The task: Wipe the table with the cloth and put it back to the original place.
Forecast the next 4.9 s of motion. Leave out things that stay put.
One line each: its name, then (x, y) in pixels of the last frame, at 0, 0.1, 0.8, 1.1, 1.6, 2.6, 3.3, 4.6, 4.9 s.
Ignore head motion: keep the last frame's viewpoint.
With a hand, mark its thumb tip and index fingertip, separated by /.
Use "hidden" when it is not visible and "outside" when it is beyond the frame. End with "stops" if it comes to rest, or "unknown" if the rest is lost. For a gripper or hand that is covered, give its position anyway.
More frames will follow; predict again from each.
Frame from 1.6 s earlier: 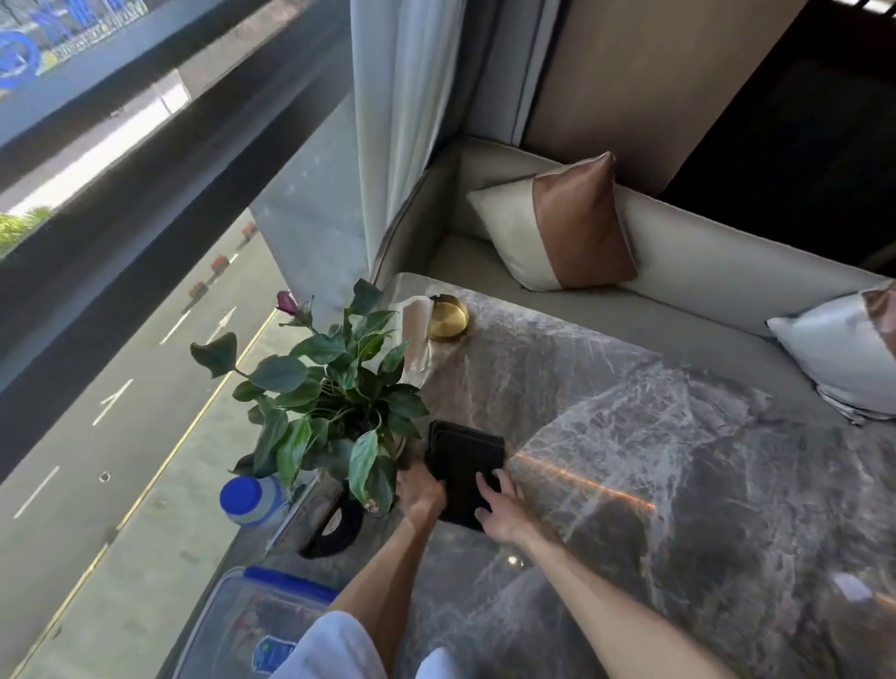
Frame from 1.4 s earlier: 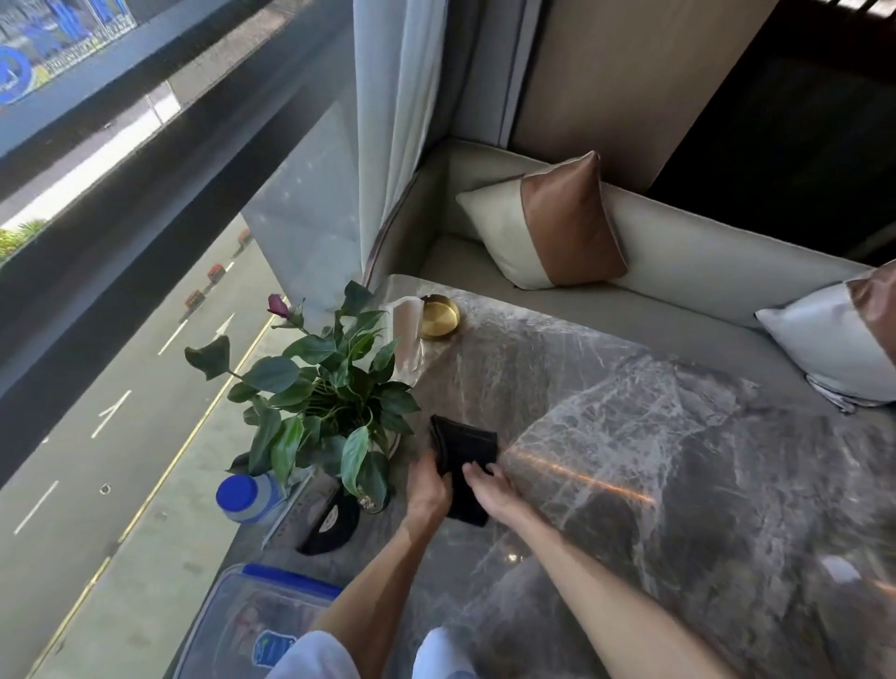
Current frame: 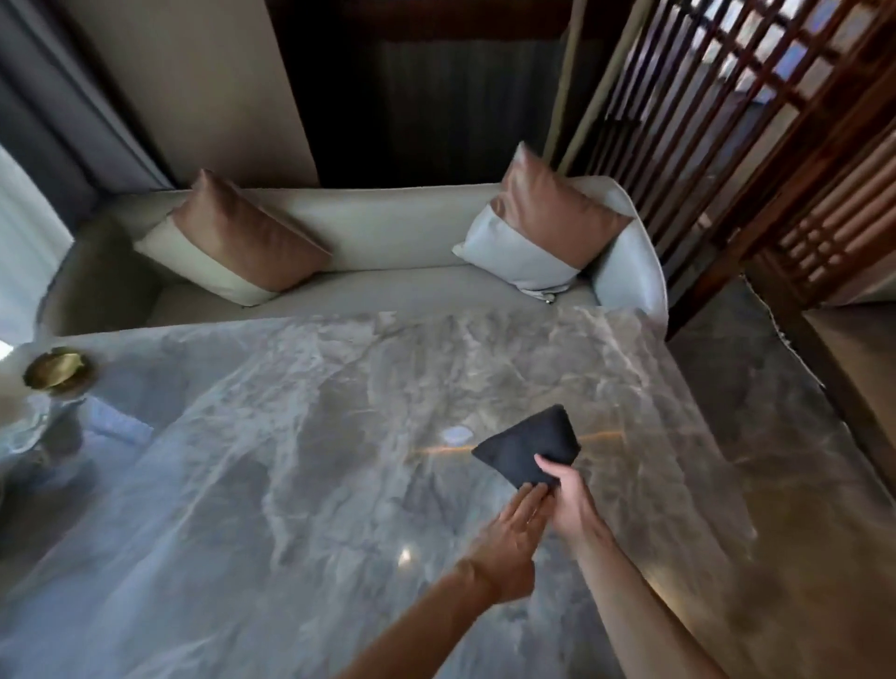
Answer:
folded dark cloth: (529, 447) (544, 437) (496, 389) (460, 414) (459, 418) (453, 462) (450, 461) (413, 537) (364, 576)
left hand: (516, 555)/(543, 489) (516, 544)/(540, 491) (426, 557)/(415, 523) (425, 557)/(412, 521) (408, 550)/(393, 514) (405, 545)/(390, 504) (405, 546)/(388, 504) (358, 561)/(342, 537) (328, 583)/(328, 573)
right hand: (534, 459)/(524, 460) (547, 448)/(534, 439) (493, 405)/(496, 387) (442, 436)/(455, 411) (432, 418)/(449, 394) (433, 479)/(436, 444) (428, 483)/(425, 448) (384, 558)/(381, 531) (339, 592)/(332, 565)

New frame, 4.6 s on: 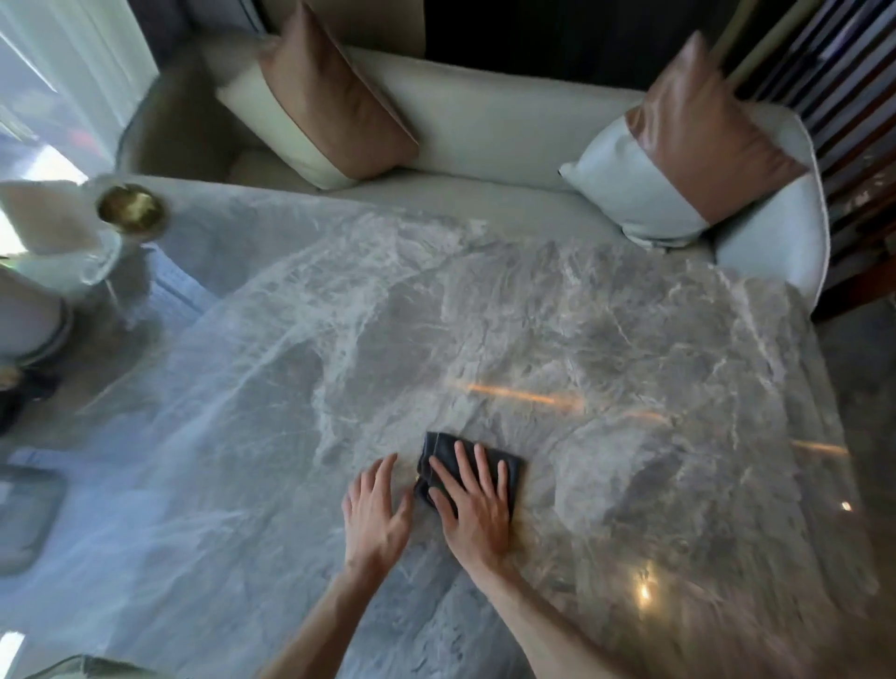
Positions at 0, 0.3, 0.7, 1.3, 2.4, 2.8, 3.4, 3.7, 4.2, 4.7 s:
folded dark cloth: (469, 476) (412, 502) (262, 494) outside (76, 331) (111, 346) (118, 343) (120, 342) (109, 341) (93, 343)
left hand: (411, 486)/(394, 455) (374, 499)/(374, 487) (289, 467)/(276, 437) outside (78, 368)/(66, 370) (84, 364)/(102, 378) (100, 360)/(113, 381) (97, 368)/(110, 382) (72, 361)/(87, 389) (88, 364)/(74, 358)
right hand: (435, 489)/(435, 460) (383, 510)/(379, 481) (281, 457)/(256, 450) (32, 398)/(47, 378) (70, 294)/(62, 281) (126, 306)/(133, 300) (155, 312)/(168, 307) (165, 310)/(174, 311) (128, 293)/(144, 294) (101, 301)/(105, 297)

